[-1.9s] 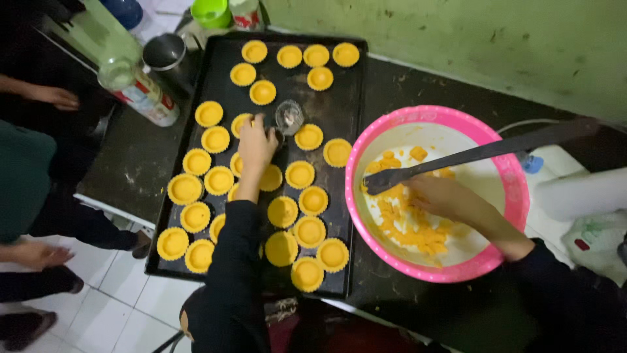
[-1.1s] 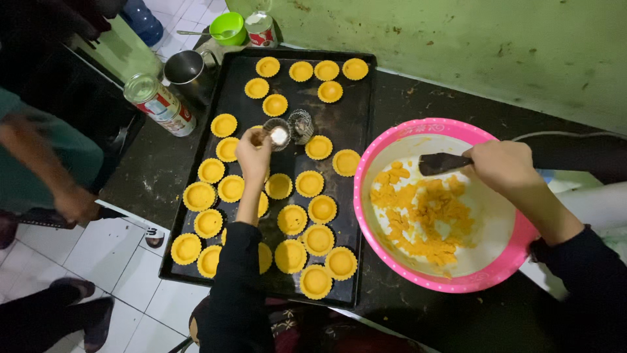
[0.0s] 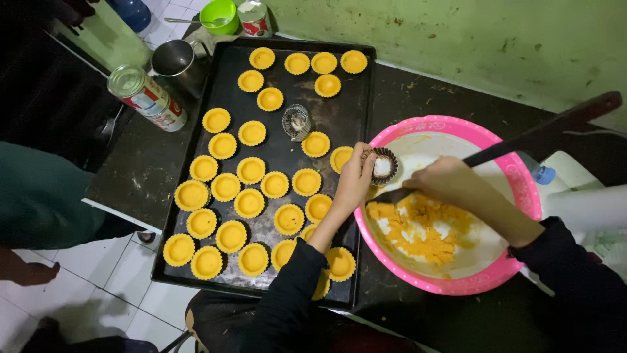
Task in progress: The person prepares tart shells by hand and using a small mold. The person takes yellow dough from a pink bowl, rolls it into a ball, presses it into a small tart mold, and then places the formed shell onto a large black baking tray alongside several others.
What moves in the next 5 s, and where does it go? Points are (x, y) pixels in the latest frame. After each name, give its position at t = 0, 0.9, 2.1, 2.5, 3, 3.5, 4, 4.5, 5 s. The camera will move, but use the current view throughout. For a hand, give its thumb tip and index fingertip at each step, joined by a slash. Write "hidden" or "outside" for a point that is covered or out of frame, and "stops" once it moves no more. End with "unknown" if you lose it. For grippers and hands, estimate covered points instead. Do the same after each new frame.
long black spatula: (498, 150) (532, 152) (509, 157) (521, 153) (507, 152) (487, 131) (496, 146) (478, 169) (478, 169)
right hand: (421, 186)/(417, 185) (464, 176)/(466, 172) (428, 196)/(427, 183) (458, 182)/(454, 173) (427, 197)/(422, 185) (415, 170)/(415, 165) (437, 173)/(426, 163) (448, 193)/(432, 179) (411, 242)/(412, 221)

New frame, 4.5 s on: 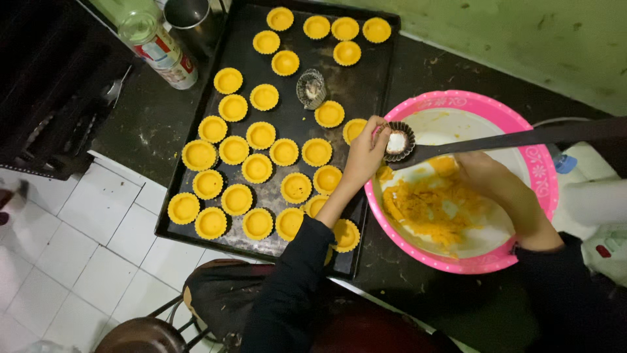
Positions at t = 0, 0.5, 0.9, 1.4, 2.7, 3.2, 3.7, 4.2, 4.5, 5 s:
small fluted metal tart mold: (397, 142) (396, 140) (396, 143) (352, 149) (379, 202) (359, 191) (359, 192) (357, 193) (361, 196) (375, 198)
lump of yellow dough: hidden (413, 202) (409, 218) (451, 174) (379, 197) (359, 189) (360, 191) (357, 194) (362, 198) (374, 200)
left hand: (387, 129)/(388, 130) (386, 129)/(388, 125) (387, 132)/(388, 127) (342, 140)/(343, 140) (384, 203)/(384, 178) (359, 189)/(356, 177) (342, 189)/(343, 175) (346, 187)/(347, 175) (345, 189)/(349, 181) (361, 190)/(367, 177)
right hand: (461, 171)/(446, 157) (417, 219)/(420, 199) (411, 232)/(402, 216) (431, 181)/(426, 188) (374, 185)/(369, 168) (360, 204)/(360, 177) (352, 190)/(358, 174) (358, 188)/(358, 180) (354, 190)/(362, 176) (367, 186)/(373, 178)

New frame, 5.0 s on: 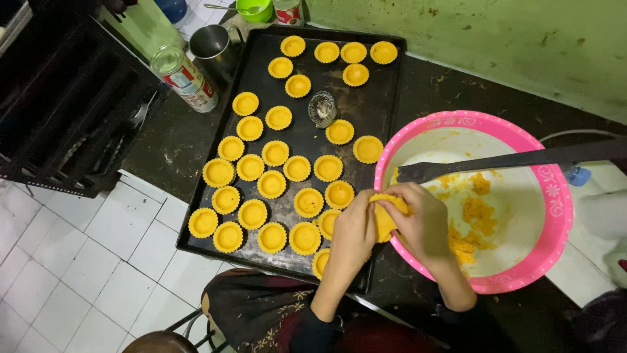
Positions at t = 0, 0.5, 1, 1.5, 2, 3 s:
small fluted metal tart mold: (388, 213) (385, 211) (395, 212) (439, 207) (440, 205) (435, 198)
lump of yellow dough: (387, 215) (385, 211) (395, 214) (440, 209) (441, 207) (435, 197)
left hand: (374, 205)/(380, 192) (376, 200)/(382, 187) (385, 203)/(386, 192) (433, 201)/(442, 184) (433, 199)/(440, 167) (438, 201)/(444, 184)
right hand: (379, 201)/(386, 193) (383, 200)/(387, 193) (394, 200)/(400, 190) (441, 197)/(451, 189) (440, 195)/(449, 187) (425, 209)/(437, 169)

